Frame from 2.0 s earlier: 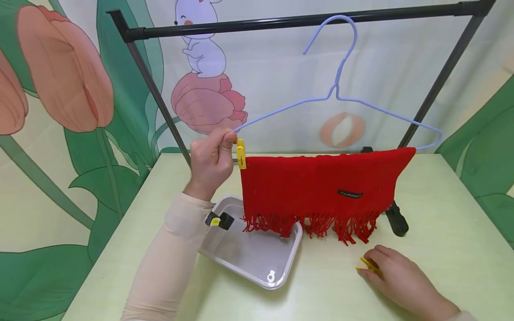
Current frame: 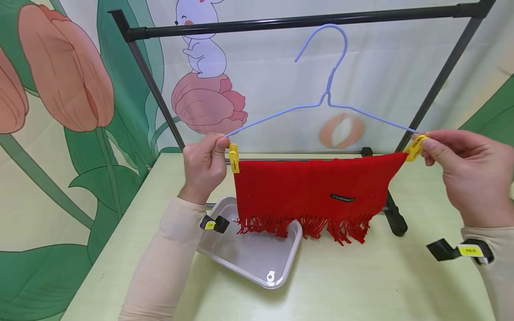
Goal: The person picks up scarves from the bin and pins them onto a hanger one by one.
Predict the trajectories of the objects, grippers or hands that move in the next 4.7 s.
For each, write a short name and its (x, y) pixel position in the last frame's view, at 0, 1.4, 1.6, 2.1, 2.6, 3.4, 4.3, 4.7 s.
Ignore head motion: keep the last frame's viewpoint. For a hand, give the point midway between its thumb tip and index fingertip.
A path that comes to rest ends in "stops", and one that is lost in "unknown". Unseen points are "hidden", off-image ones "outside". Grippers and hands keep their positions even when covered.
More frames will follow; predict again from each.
light blue wire hanger: (326, 104) (322, 104) (322, 105) (326, 110) (331, 112) (348, 86) (330, 37) (311, 55)
red fringed scarf: (313, 195) (310, 196) (310, 196) (314, 201) (320, 203) (335, 188) (325, 146) (310, 152)
yellow clothespin: (234, 158) (230, 159) (229, 158) (229, 158) (235, 156) (257, 122) (254, 78) (247, 89)
yellow clothespin: (415, 148) (406, 149) (406, 150) (417, 166) (424, 171) (443, 163) (407, 113) (381, 121)
left hand: (233, 143) (228, 143) (228, 143) (230, 142) (235, 144) (177, 125) (183, 129) (183, 130)
right hand: (409, 138) (422, 146) (425, 139) (407, 160) (413, 160) (435, 147) (405, 103) (379, 111)

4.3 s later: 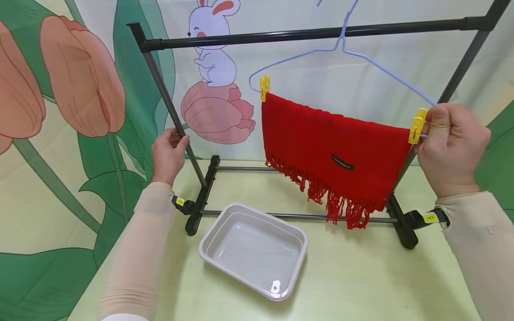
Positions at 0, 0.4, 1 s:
light blue wire hanger: (341, 50) (320, 67) hidden
red fringed scarf: (333, 157) (318, 162) hidden
yellow clothespin: (264, 88) (257, 99) hidden
yellow clothespin: (418, 127) (391, 133) hidden
right hand: (415, 116) (389, 123) unknown

